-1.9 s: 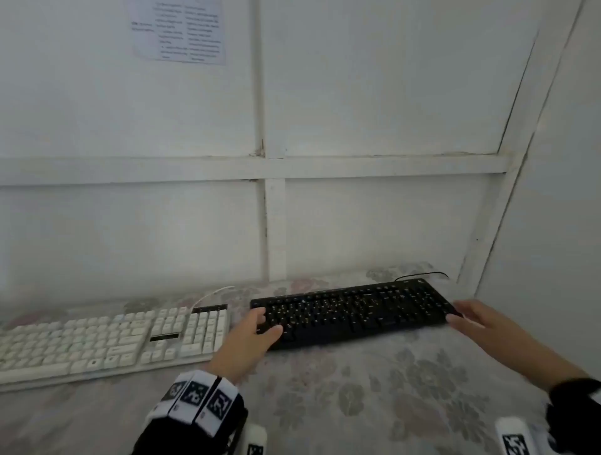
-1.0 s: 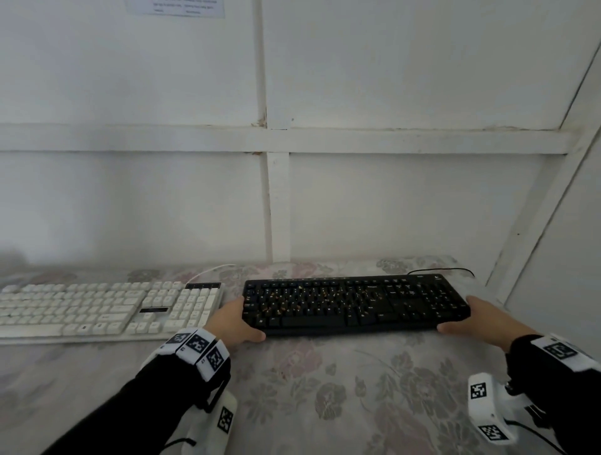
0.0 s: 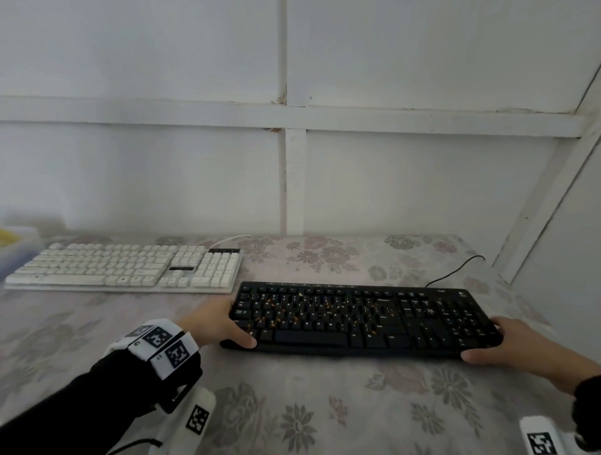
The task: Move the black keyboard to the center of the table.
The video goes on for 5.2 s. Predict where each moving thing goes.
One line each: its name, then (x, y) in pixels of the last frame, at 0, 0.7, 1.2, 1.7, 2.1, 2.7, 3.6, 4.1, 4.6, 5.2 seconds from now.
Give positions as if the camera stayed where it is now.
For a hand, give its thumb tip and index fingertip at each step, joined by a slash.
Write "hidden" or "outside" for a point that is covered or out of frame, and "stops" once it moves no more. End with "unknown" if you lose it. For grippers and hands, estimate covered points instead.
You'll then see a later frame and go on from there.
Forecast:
black keyboard: (362, 319) (318, 347) (247, 354) (229, 345) (227, 345) (257, 344) stops
green brush with yellow bristles: (5, 237) (5, 237) (5, 237) (5, 237) (5, 237) (5, 237) (5, 237) outside outside outside
translucent plastic tub: (17, 252) (17, 252) (17, 252) (17, 252) (17, 252) (17, 252) (17, 252) outside outside outside
left hand: (254, 353)/(249, 326) (178, 388)/(181, 344) (79, 404)/(99, 355) (55, 398)/(79, 354) (73, 386)/(91, 339) outside outside outside outside outside

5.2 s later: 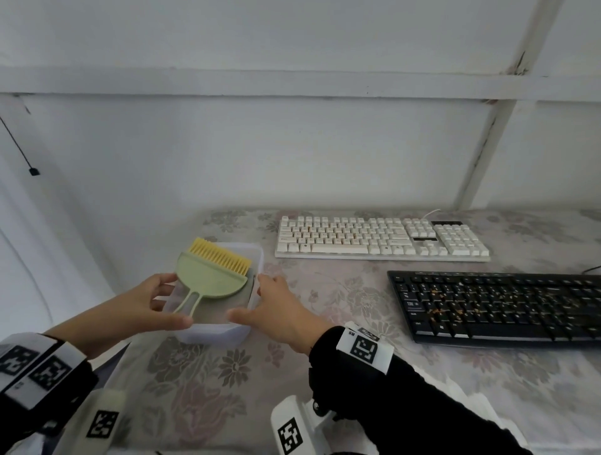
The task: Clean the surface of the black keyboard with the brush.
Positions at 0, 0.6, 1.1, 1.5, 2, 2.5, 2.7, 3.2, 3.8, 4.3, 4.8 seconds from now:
black keyboard: (528, 308) (528, 308) (528, 308) (528, 308) (528, 308) (496, 308) (497, 308) (502, 308) (515, 303) (507, 302) (507, 303)
green brush with yellow bristles: (212, 272) (197, 264) (202, 259) (283, 222) (456, 242) outside outside outside outside outside outside
translucent plastic tub: (216, 298) (217, 304) (217, 301) (216, 272) stops
left hand: (192, 328)/(190, 278) (196, 331)/(191, 269) (209, 322)/(194, 256) (244, 263)/(228, 224) (404, 276)/(375, 237) (444, 343)/(403, 302) unknown
right hand: (226, 310)/(254, 277) (198, 292)/(184, 291) (214, 275)/(205, 266) (302, 217)/(300, 201) (488, 222)/(491, 213) outside outside outside outside outside outside

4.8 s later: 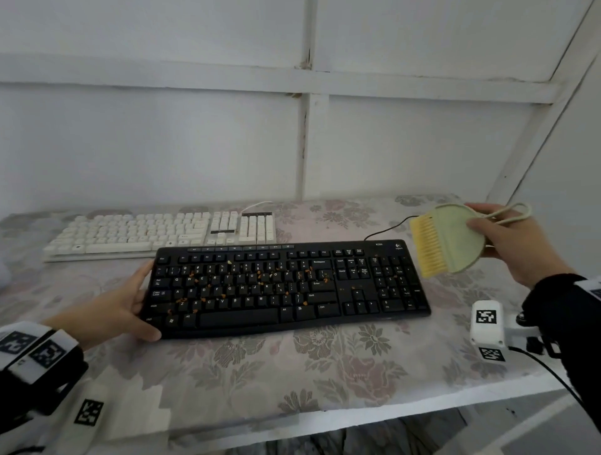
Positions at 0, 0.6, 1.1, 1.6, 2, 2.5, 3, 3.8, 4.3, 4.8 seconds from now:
green brush with yellow bristles: (452, 240) (449, 267) (446, 249) (442, 250) (462, 277) (431, 261) (428, 249) (412, 247) (416, 249) (423, 251)
left hand: (158, 356)/(171, 259) (153, 354)/(170, 258) (154, 358)/(174, 260) (154, 346)/(171, 259) stops
right hand: (469, 219)/(461, 204) (462, 250)/(453, 235) (460, 233)/(448, 213) (458, 235)/(444, 217) (470, 252)/(451, 239) (436, 237)/(423, 227) (434, 225)/(423, 212) (422, 227)/(411, 209) (423, 224)/(414, 213) (429, 223)/(422, 214)

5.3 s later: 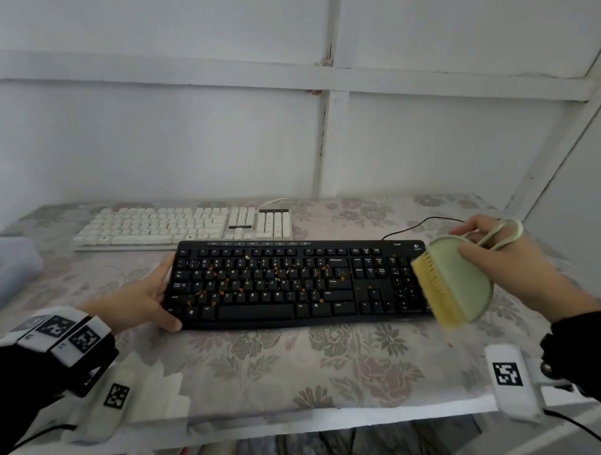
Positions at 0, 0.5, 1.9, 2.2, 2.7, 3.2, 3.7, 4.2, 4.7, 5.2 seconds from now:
green brush with yellow bristles: (455, 279) (429, 275) (435, 256) (415, 262) (416, 258) (420, 256) (418, 264) (414, 288) (416, 282) (420, 299)
right hand: (456, 245)/(448, 241) (433, 246)/(420, 236) (450, 229)/(436, 215) (426, 238)/(414, 223) (430, 233)/(418, 219) (435, 230)/(423, 220) (431, 236)/(419, 222) (420, 256)/(408, 247) (424, 251)/(412, 241) (424, 268)/(409, 257)

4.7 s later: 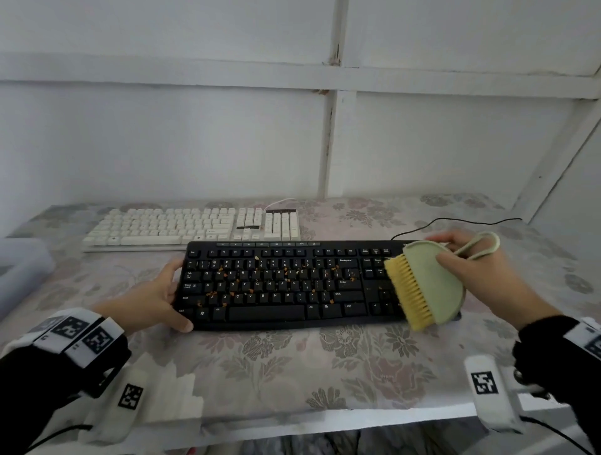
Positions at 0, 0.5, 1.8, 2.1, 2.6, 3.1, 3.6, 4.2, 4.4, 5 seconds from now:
green brush with yellow bristles: (427, 283) (432, 300) (409, 268) (413, 260) (402, 288) (399, 281) (401, 279) (386, 279) (399, 276) (391, 266)
right hand: (435, 252)/(423, 241) (436, 269)/(421, 258) (415, 239)/(407, 232) (421, 227)/(413, 220) (399, 253)/(394, 250) (400, 248)/(396, 245) (403, 251)/(397, 245) (388, 248)/(383, 245) (403, 239)/(395, 236) (398, 231)/(392, 225)

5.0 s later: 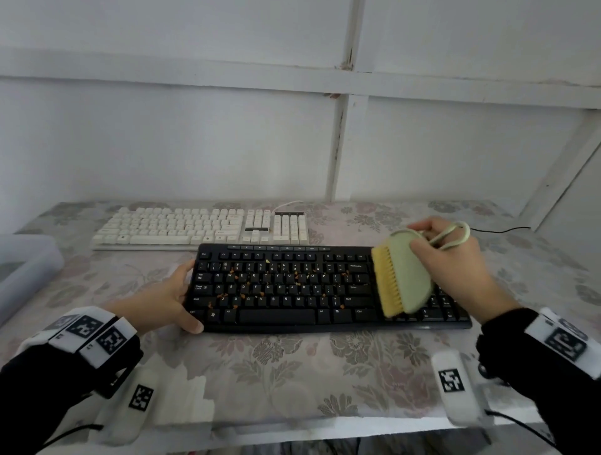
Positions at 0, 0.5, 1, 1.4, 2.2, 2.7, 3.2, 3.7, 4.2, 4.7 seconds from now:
green brush with yellow bristles: (404, 273) (410, 306) (380, 249) (376, 293) (388, 275) (381, 315) (392, 253) (392, 244) (364, 294) (361, 276)
right hand: (412, 238)/(406, 232) (412, 265)/(407, 262) (389, 217)/(382, 210) (377, 254)/(376, 257) (396, 236)/(392, 234) (379, 274)/(378, 275) (402, 225)/(396, 216) (403, 208)/(398, 200) (362, 257)/(360, 257) (364, 242)/(361, 240)

